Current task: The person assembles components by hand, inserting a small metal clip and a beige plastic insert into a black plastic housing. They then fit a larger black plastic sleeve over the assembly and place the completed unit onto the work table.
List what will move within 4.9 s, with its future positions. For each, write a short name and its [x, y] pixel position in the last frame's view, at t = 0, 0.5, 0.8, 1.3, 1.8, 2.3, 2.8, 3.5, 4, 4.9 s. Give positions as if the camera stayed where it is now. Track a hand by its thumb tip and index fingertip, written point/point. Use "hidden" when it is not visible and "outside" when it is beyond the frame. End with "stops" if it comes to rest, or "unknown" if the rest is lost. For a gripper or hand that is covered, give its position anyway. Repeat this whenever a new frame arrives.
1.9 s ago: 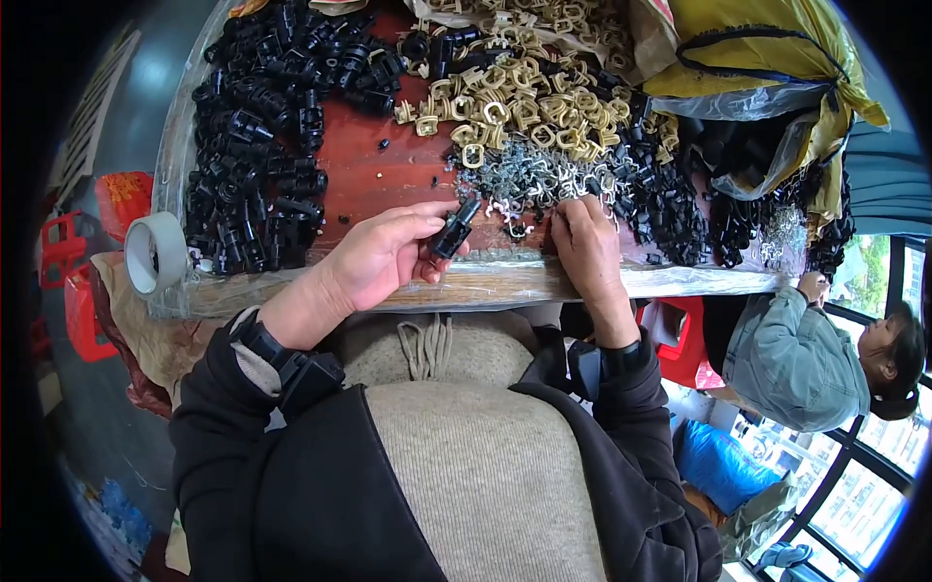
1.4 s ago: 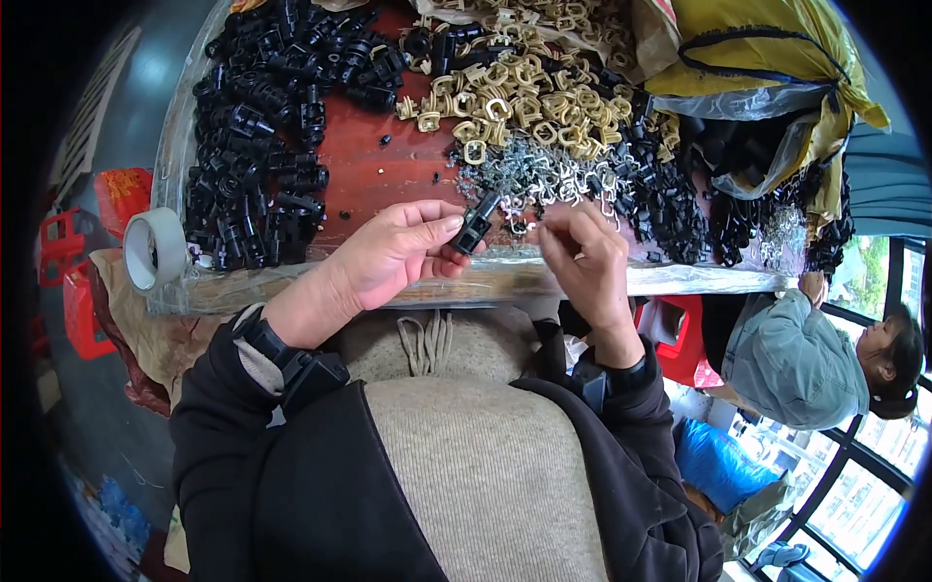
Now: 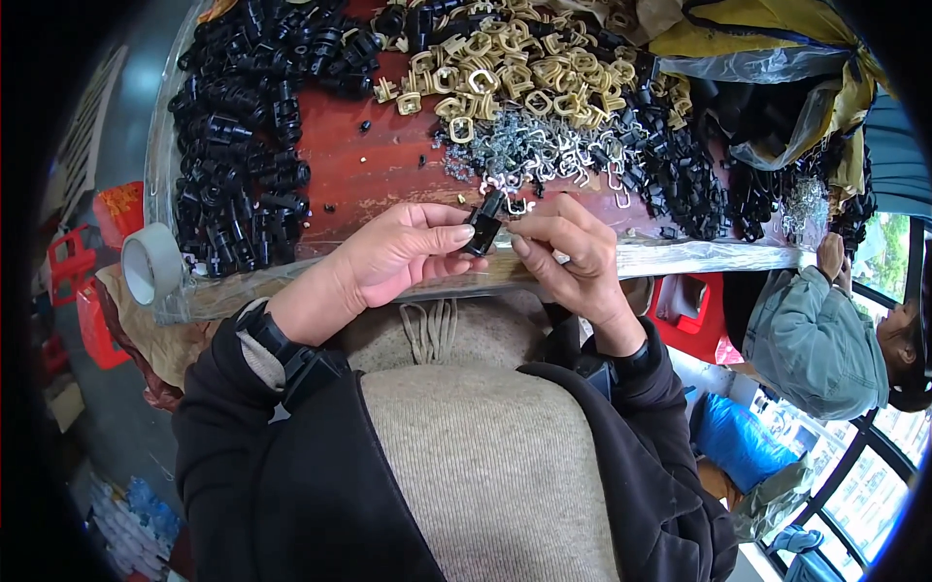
black plastic housing: [485, 223] [478, 231] [460, 239] [475, 224] [490, 217] [475, 215] [500, 219] [494, 210] [486, 217] [510, 219]
small metal clip: hidden hidden hidden hidden hidden [581, 171] [556, 190] [515, 223] [500, 221] [513, 234]
left hand: [464, 229]/[483, 227] [455, 236]/[477, 234] [434, 249]/[459, 242] [450, 231]/[470, 226] [466, 221]/[487, 217] [447, 224]/[473, 217] [471, 223]/[500, 217] [463, 215]/[489, 211] [460, 222]/[483, 218] [493, 231]/[511, 229]
right hand: [518, 241]/[519, 227] [586, 177]/[597, 170] [608, 167]/[623, 165] [605, 173]/[617, 173] [613, 171]/[620, 173] [594, 176]/[593, 166] [512, 216]/[505, 197] [522, 231]/[526, 226] [505, 225]/[510, 231] [520, 242]/[532, 237]

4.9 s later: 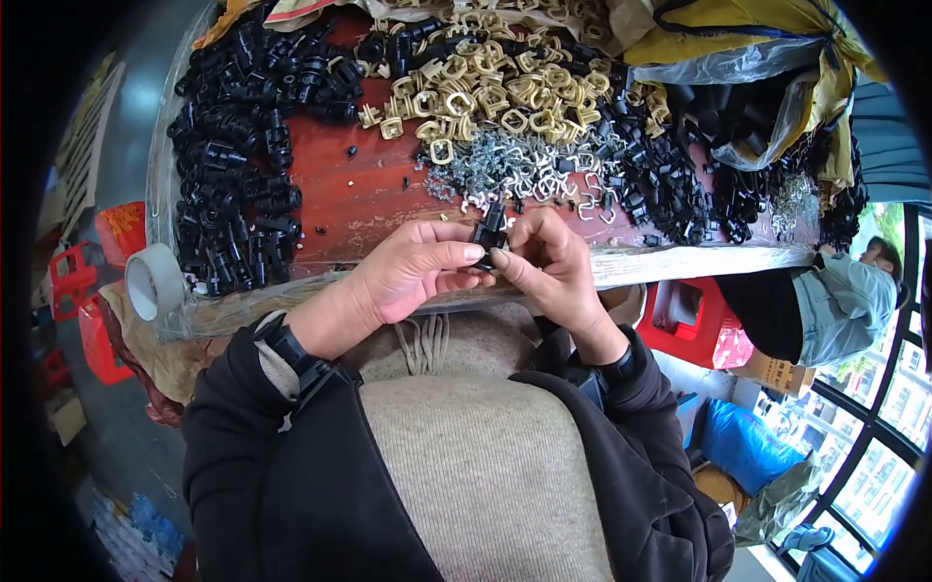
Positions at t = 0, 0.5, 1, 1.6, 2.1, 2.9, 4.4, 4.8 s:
black plastic housing: [489, 236] [458, 227] [466, 234] [477, 220] [462, 250] [481, 239] [478, 250] [467, 256]
beige plastic insert: hidden hidden [565, 137] [554, 181] [462, 262] [481, 243] hidden [464, 257]
left hand: [473, 248]/[491, 245] [443, 238]/[461, 235] [446, 247]/[464, 241] [458, 230]/[475, 223] [436, 255]/[458, 248] [466, 242]/[481, 246] [461, 246]/[479, 245] [448, 245]/[465, 255]
right hand: [501, 258]/[512, 253] [565, 143]/[571, 133] [570, 147]/[578, 143] [565, 177]/[564, 184] [471, 254]/[486, 252] [552, 189]/[558, 180] [478, 261]/[490, 230] [480, 275]/[495, 248]

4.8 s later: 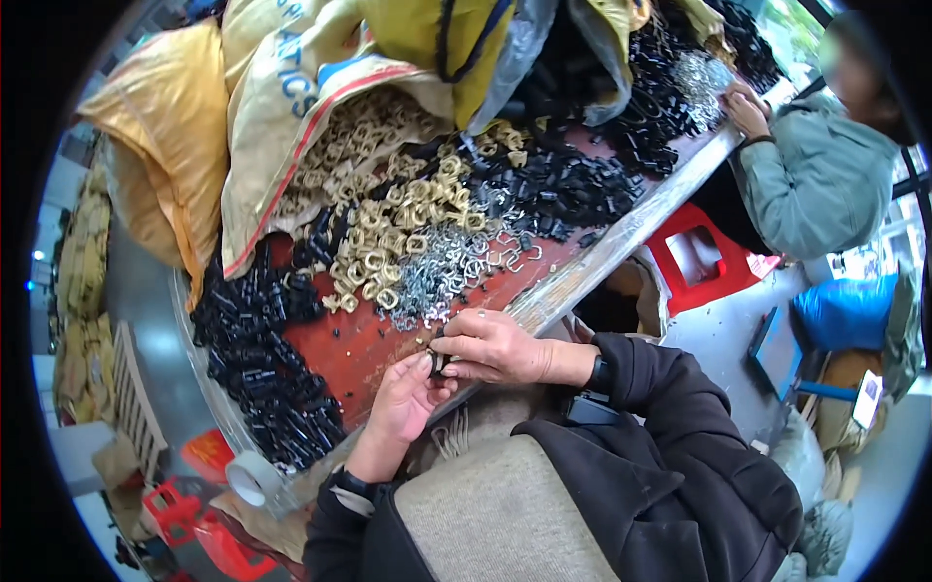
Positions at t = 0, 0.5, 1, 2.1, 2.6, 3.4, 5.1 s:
large black plastic sleeve: hidden hidden hidden [468, 353] [467, 346] [461, 357] [586, 356]
left hand: [423, 359]/[442, 357] [422, 356]/[438, 351] [419, 366]/[428, 347] [435, 372]/[444, 358] [436, 360]/[443, 346] [450, 359]/[417, 307] [387, 325]/[368, 289]
right hand: [453, 367]/[447, 344] [555, 125]/[563, 114] [534, 111]/[552, 86] [477, 377]/[462, 342] [467, 374]/[459, 334] [474, 401]/[422, 321] [588, 359]/[561, 343]

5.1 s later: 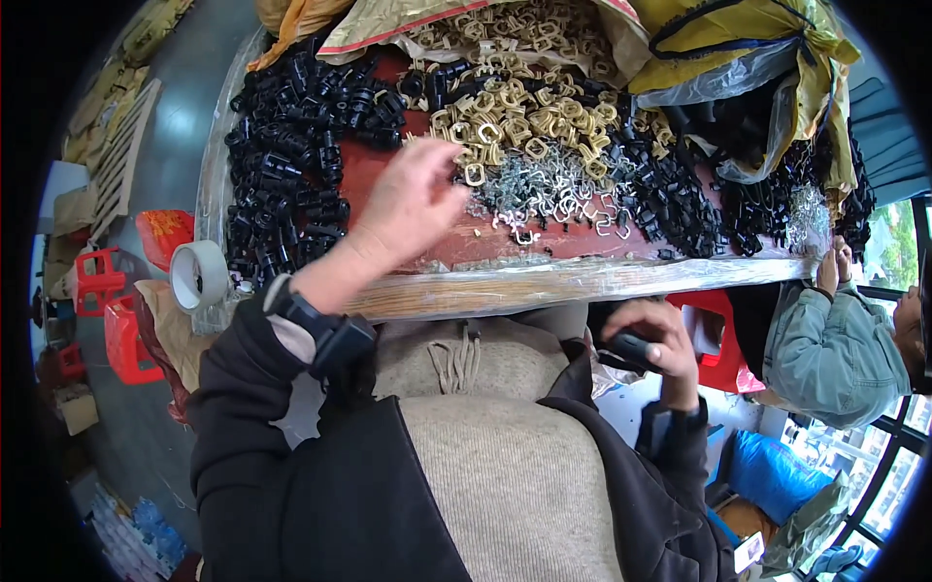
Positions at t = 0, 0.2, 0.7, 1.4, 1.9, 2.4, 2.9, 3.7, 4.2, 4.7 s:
black plastic housing: hidden hidden [387, 110] [433, 212] [522, 235] [525, 250] [509, 272] [525, 254] [510, 230] [482, 210]
small metal clip: hidden hidden hidden hidden hidden hidden hidden hidden [563, 221] [526, 221]
left hand: [470, 197]/[473, 151] [391, 143]/[396, 114] [376, 148]/[379, 130] [406, 196]/[421, 191] [497, 222]/[508, 229] [511, 249]/[522, 252] [498, 275]/[508, 277] [506, 255]/[521, 257] [486, 236]/[504, 235] [458, 220]/[481, 217]
right hand: [639, 351]/[610, 323] [632, 373]/[643, 341] [522, 276]/[519, 252] [510, 231]/[515, 229] [527, 250]/[534, 245] [528, 265]/[530, 257] [517, 288]/[518, 284] [575, 209]/[576, 202] [573, 209]/[569, 216] [534, 213]/[531, 220]

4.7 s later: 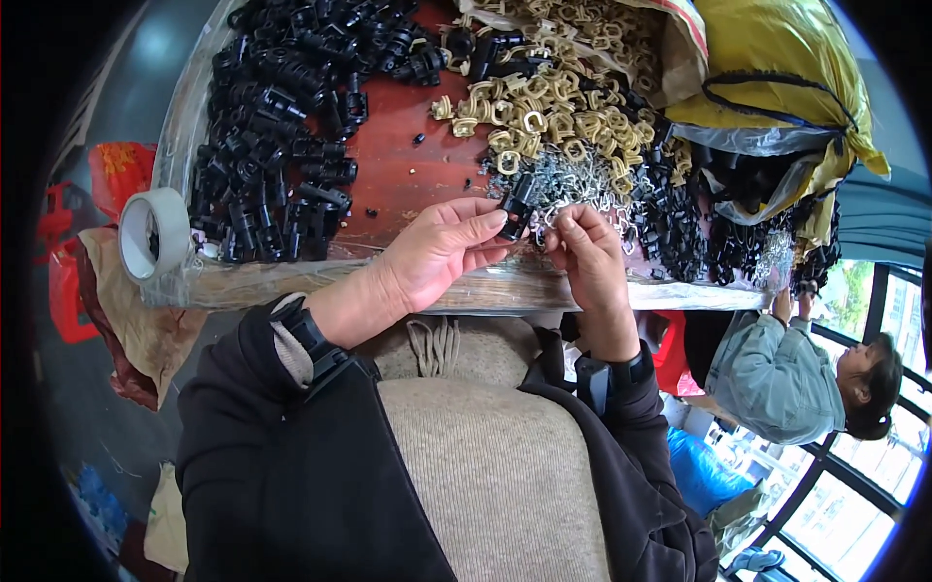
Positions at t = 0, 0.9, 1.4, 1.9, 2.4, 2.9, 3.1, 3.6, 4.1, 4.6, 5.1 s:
black plastic housing: [518, 207] [561, 228] [538, 228] [520, 249] [546, 254] [531, 254] [506, 232] [464, 208] [514, 225] [556, 228] [505, 276]
small metal clip: [552, 223] [561, 259] [550, 251] [531, 262] [549, 264] [528, 267] hidden hidden hidden hidden hidden
beige plastic insert: hidden hidden hidden hidden hidden hidden hidden hidden [574, 189] [594, 222] [532, 270]
left hand: [493, 213]/[512, 212] [537, 233]/[552, 226] [513, 229]/[535, 232] [499, 248]/[513, 251] [530, 253]/[539, 253] [516, 257]/[520, 255] [483, 247]/[496, 239] [443, 223]/[456, 217] [498, 231]/[504, 224] [537, 227]/[543, 222] [508, 246]/[518, 264]
right hand: [562, 217]/[556, 223] [570, 259]/[569, 256] [555, 256]/[552, 256] [535, 261]/[545, 256] [557, 268]/[566, 262] [537, 269]/[548, 267] [533, 214]/[546, 213] [505, 167]/[508, 158] [571, 198]/[578, 184] [603, 234]/[601, 213] [533, 287]/[544, 254]

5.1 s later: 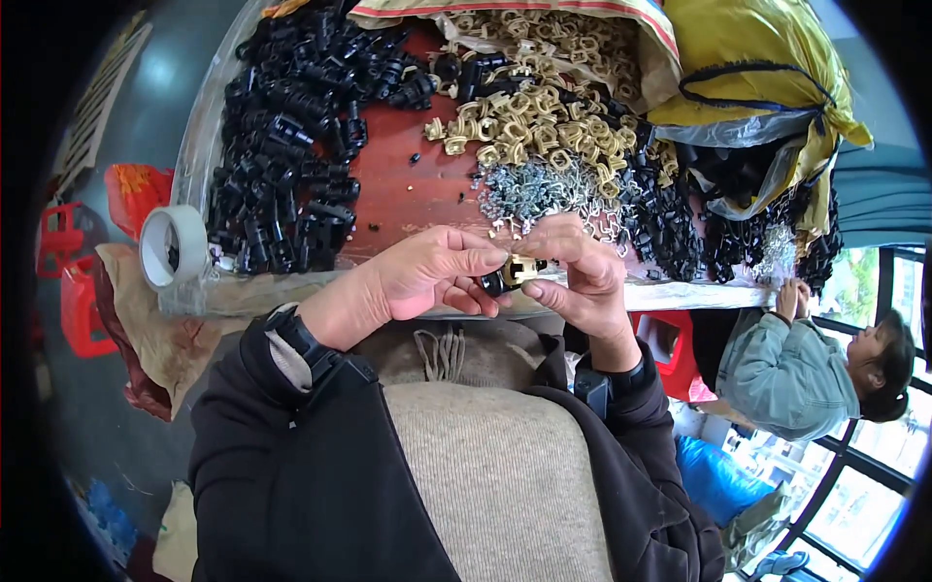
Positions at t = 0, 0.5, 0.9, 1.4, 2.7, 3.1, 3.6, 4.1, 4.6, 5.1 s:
black plastic housing: [498, 278] [481, 316] [524, 294] [544, 268] [497, 250] [524, 241] [520, 242] [500, 250] [498, 248] [536, 246]
beige plastic insert: [521, 269] [498, 314] [524, 293] [539, 271] [494, 255] [519, 246] [515, 247] [497, 255] [495, 255] [534, 250]
small black plastic button: hidden hidden hidden hidden hidden hidden [622, 213] [611, 221] [535, 251] [546, 257]
left hand: [498, 248]/[511, 267] [480, 284]/[492, 309] [515, 280]/[518, 292] [532, 266]/[534, 272] [482, 252]/[496, 253] [510, 239]/[517, 244] [505, 238]/[514, 243] [483, 250]/[498, 248] [483, 250]/[496, 249] [523, 254]/[528, 245]
right hand: [523, 285]/[531, 254] [510, 332]/[504, 296] [541, 299]/[547, 270] [614, 242]/[620, 231] [600, 210]/[612, 193] [612, 216]/[623, 198] [624, 216]/[631, 213] [615, 221]/[612, 216] [550, 247]/[538, 240] [555, 259]/[552, 245]

